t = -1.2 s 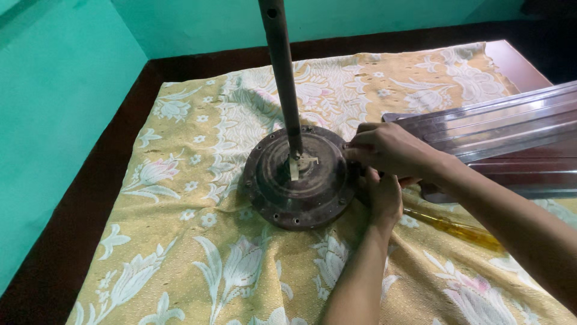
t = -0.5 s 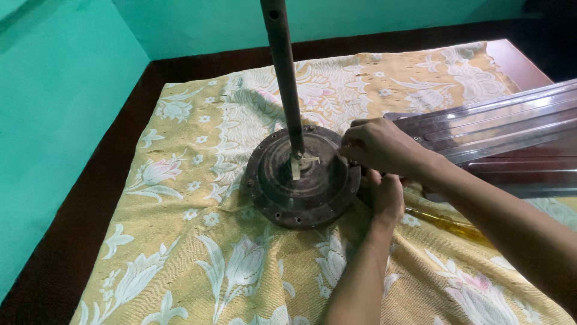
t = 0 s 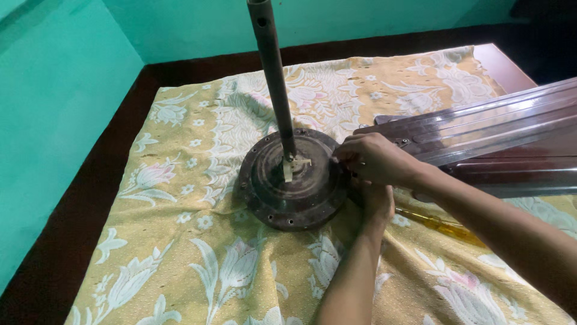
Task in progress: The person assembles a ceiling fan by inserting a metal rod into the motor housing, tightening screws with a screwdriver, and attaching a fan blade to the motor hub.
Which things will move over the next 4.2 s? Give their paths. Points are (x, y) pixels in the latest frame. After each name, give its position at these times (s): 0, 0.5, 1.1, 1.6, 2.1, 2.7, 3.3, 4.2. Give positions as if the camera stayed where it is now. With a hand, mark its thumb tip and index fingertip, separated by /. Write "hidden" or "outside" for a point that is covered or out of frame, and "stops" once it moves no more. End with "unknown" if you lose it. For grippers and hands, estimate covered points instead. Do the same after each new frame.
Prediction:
yellow-handled screwdriver: (435, 223) (435, 223) (441, 223) (456, 226) (444, 195) (416, 128) (387, 112) (381, 113)
glossy brown fan blade: (489, 124) (487, 121) (496, 129) (480, 131) (521, 130) (499, 131) stops
left hand: (384, 164)/(375, 156) (380, 165)/(375, 155) (383, 156)/(379, 149) (380, 150)/(363, 153) (373, 165)/(355, 143) (382, 138)/(378, 130) (375, 126)/(365, 119) (376, 125)/(363, 123)
right hand: (345, 160)/(336, 151) (337, 154)/(341, 148) (439, 234)/(429, 216) (448, 232)/(438, 214) (448, 169)/(437, 156) (441, 94)/(462, 15) (392, 80)/(394, 29) (394, 72)/(390, 31)

